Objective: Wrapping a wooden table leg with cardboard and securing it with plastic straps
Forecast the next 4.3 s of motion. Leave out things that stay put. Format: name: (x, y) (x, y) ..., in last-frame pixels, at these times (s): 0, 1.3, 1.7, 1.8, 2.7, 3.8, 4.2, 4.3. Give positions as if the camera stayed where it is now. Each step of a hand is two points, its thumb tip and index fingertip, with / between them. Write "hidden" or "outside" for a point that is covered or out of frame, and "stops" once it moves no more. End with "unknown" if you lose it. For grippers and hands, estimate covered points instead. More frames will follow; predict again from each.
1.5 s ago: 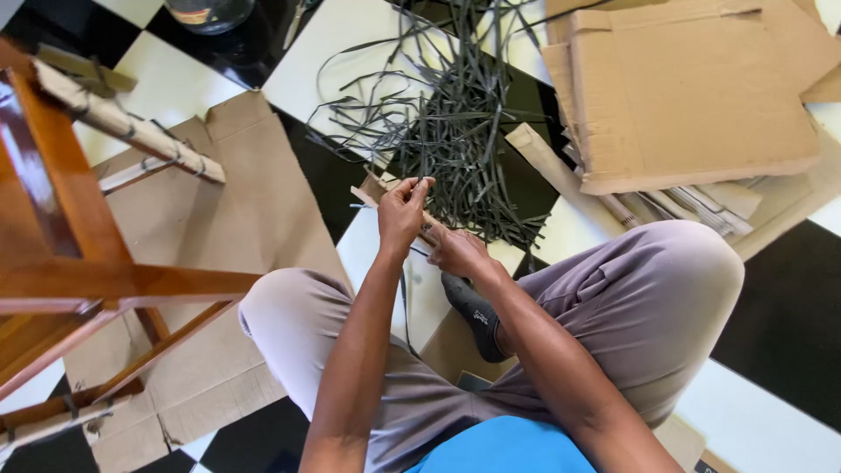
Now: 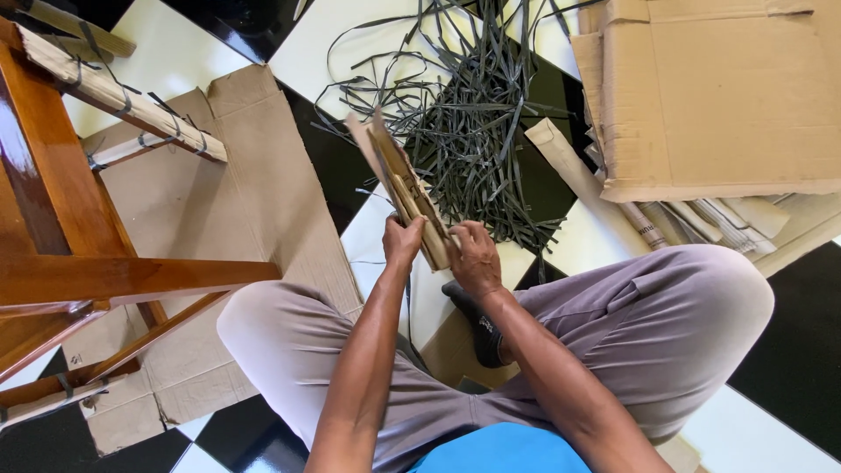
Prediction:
wide curved cardboard piece: (392, 188) (386, 201) (393, 199) (401, 199) (282, 294) (220, 301) (213, 286) (208, 279)
narrow folded cardboard strip: (413, 191) (503, 172) (497, 203) (476, 195) stops
black plastic strap: (377, 197) hidden (373, 207) (376, 212) (230, 301) hidden hidden (168, 374)
left hand: (425, 219)/(405, 220) (392, 233)/(386, 230) (392, 231)/(389, 229) (395, 232)/(391, 226) (236, 298)/(243, 295) (223, 337)/(191, 307) (219, 303)/(189, 300) (210, 303)/(182, 303)
right hand: (448, 240)/(451, 233) (471, 222)/(483, 230) (478, 235)/(502, 226) (464, 234)/(470, 200) (273, 317)/(261, 283) (227, 331)/(228, 288) (222, 310)/(200, 240) (212, 295)/(192, 223)

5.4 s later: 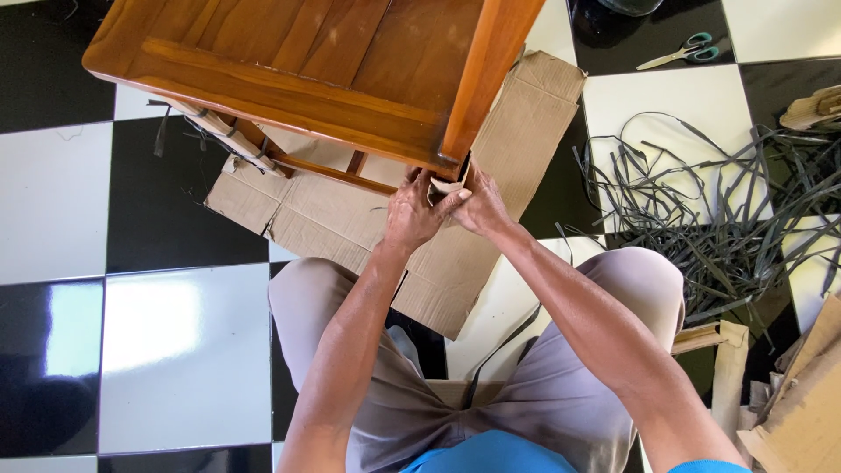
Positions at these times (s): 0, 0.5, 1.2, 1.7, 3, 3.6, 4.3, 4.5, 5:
black plastic strap: hidden (385, 210) (425, 217) (455, 222) (460, 214) (535, 129) (488, 182) stops
left hand: (468, 197)/(439, 159) (473, 200)/(448, 173) (442, 212)/(425, 204) (450, 191)/(462, 203) (468, 194)/(462, 205) (469, 194)/(436, 172) (463, 195)/(425, 157) (464, 202)/(429, 158) (456, 201)/(427, 179)
right hand: (446, 204)/(443, 157) (453, 208)/(453, 165) (466, 204)/(474, 167) (472, 213)/(466, 193) (474, 218)/(473, 220) (548, 153)/(538, 154) (467, 198)/(474, 149) (461, 206)/(471, 165) (450, 200)/(466, 170)

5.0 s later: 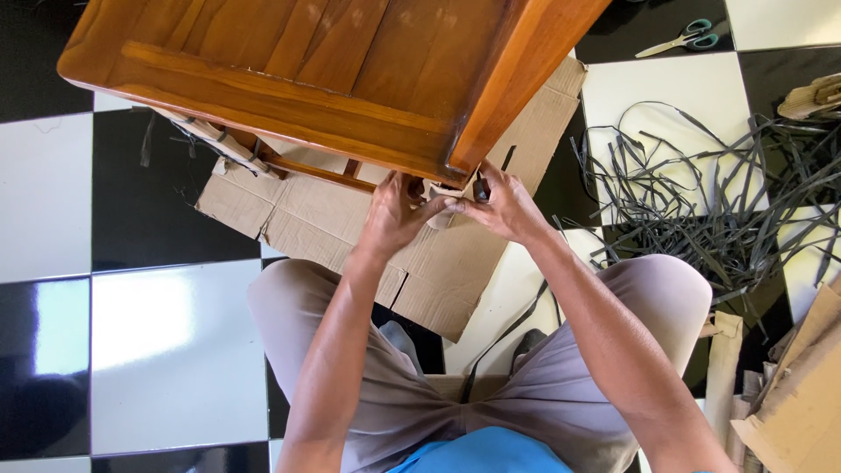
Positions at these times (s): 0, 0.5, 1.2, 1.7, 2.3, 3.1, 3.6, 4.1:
black plastic strap: (482, 187) (474, 191) (449, 209) (447, 217) (441, 212) (439, 202) (447, 216) (447, 220)
left hand: (450, 205)/(420, 182) (443, 199)/(436, 203) (444, 206)/(452, 206) (452, 225)/(455, 220) (454, 219)/(459, 219) (453, 223)/(455, 227) (444, 228)/(448, 219) (445, 230)/(450, 225)
right hand: (444, 204)/(460, 173) (445, 202)/(464, 176) (462, 221)/(461, 220) (454, 252)/(452, 242) (443, 266)/(449, 274) (440, 212)/(437, 206) (452, 218)/(455, 227) (460, 215)/(464, 218)

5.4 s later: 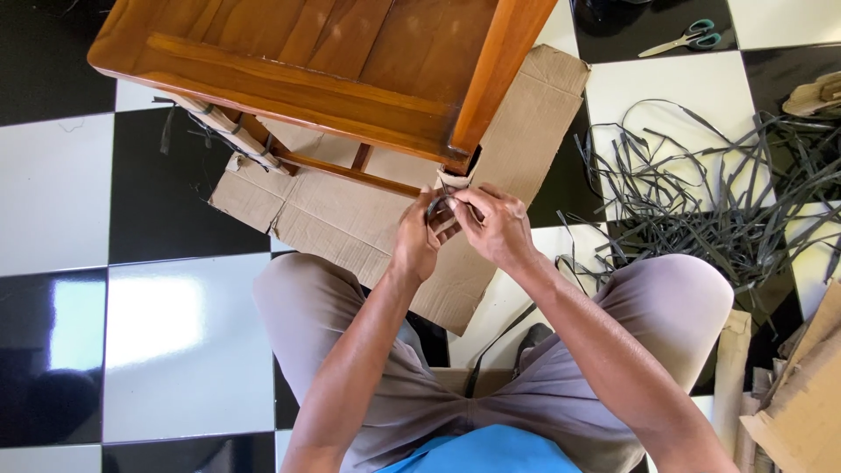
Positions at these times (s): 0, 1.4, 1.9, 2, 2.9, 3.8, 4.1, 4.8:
black plastic strap: (443, 198) (449, 186) (449, 183) (450, 183) (450, 179) (453, 188) (457, 187) (458, 183)
left hand: (423, 186)/(449, 190) (435, 189)/(431, 188) (436, 183)/(435, 187) (438, 186)/(439, 190) (429, 172)/(429, 179) (456, 200)/(450, 200) (446, 196)/(445, 199) (437, 192)/(437, 197)
right hand: (456, 203)/(454, 208) (469, 187)/(476, 168) (455, 186)/(477, 148) (454, 187)/(475, 153) (445, 181)/(473, 139) (467, 193)/(481, 152) (477, 186)/(477, 187) (483, 168)/(485, 175)

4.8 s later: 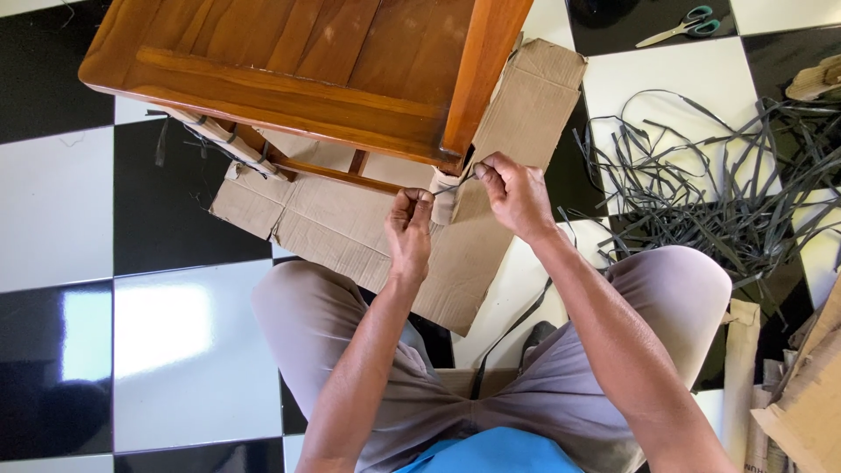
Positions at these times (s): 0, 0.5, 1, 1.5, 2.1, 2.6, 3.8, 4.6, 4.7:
black plastic strap: (452, 187) (460, 188) (465, 199) (464, 198) (460, 197) (464, 187) stops
left hand: (431, 196)/(432, 201) (452, 214)/(452, 214) (470, 217)/(471, 211) (460, 227)/(470, 219) (396, 197)/(430, 196) (454, 197)/(456, 198) (458, 205)/(459, 198) stops
right hand: (477, 170)/(478, 178) (488, 200)/(489, 206) (484, 211)/(483, 211) (467, 207)/(466, 203) (469, 201)/(467, 203) (470, 198)/(468, 197) (472, 205)/(461, 200) (475, 188)/(472, 180) (478, 177)/(474, 176)

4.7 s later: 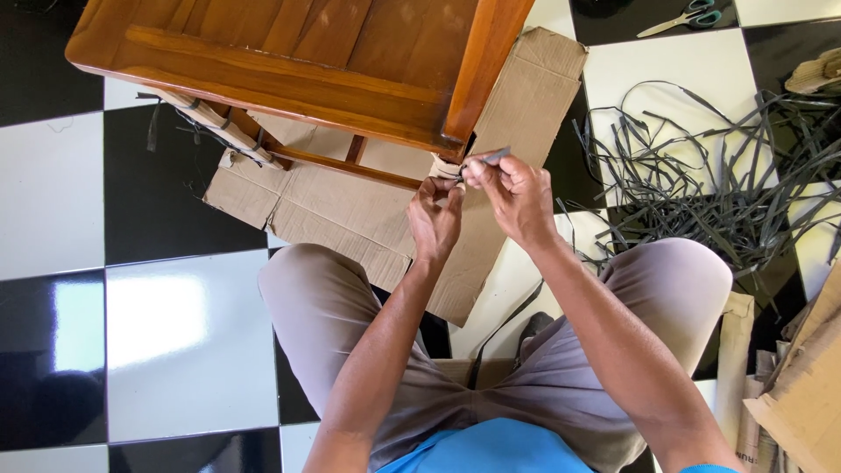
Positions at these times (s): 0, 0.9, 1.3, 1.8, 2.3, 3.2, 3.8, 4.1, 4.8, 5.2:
black plastic strap: hidden hidden hidden hidden (568, 261) (598, 245) (548, 225) (521, 231) (472, 196) (477, 217)
left hand: (457, 193)/(455, 192) (457, 188)/(454, 193) (465, 198)/(460, 206) (517, 233)/(511, 236) (531, 268)/(528, 268) (530, 275)/(526, 273) (554, 232)/(553, 225) (521, 224)/(518, 222) (418, 199)/(423, 205) (391, 144)/(406, 138)
right hand: (474, 166)/(470, 165) (501, 139)/(501, 117) (550, 136)/(546, 122) (571, 209)/(569, 198) (576, 280)/(580, 273) (603, 258)/(602, 249) (550, 237)/(550, 229) (517, 235)/(519, 231) (508, 198)/(507, 197) (463, 154)/(466, 149)

